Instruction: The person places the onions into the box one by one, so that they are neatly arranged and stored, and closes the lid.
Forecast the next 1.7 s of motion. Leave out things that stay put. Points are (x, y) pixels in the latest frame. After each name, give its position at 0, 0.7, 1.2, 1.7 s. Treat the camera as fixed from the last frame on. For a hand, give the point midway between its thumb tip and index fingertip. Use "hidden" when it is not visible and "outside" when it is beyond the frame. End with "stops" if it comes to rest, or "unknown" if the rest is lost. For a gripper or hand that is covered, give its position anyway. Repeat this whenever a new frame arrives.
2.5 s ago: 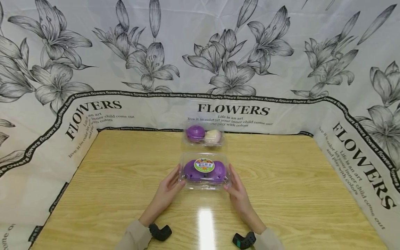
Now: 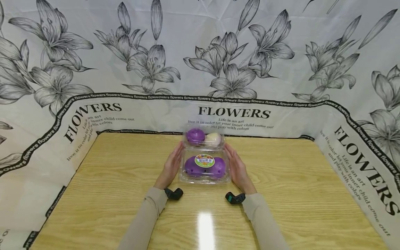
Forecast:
right hand: (236, 147) (233, 154) stops

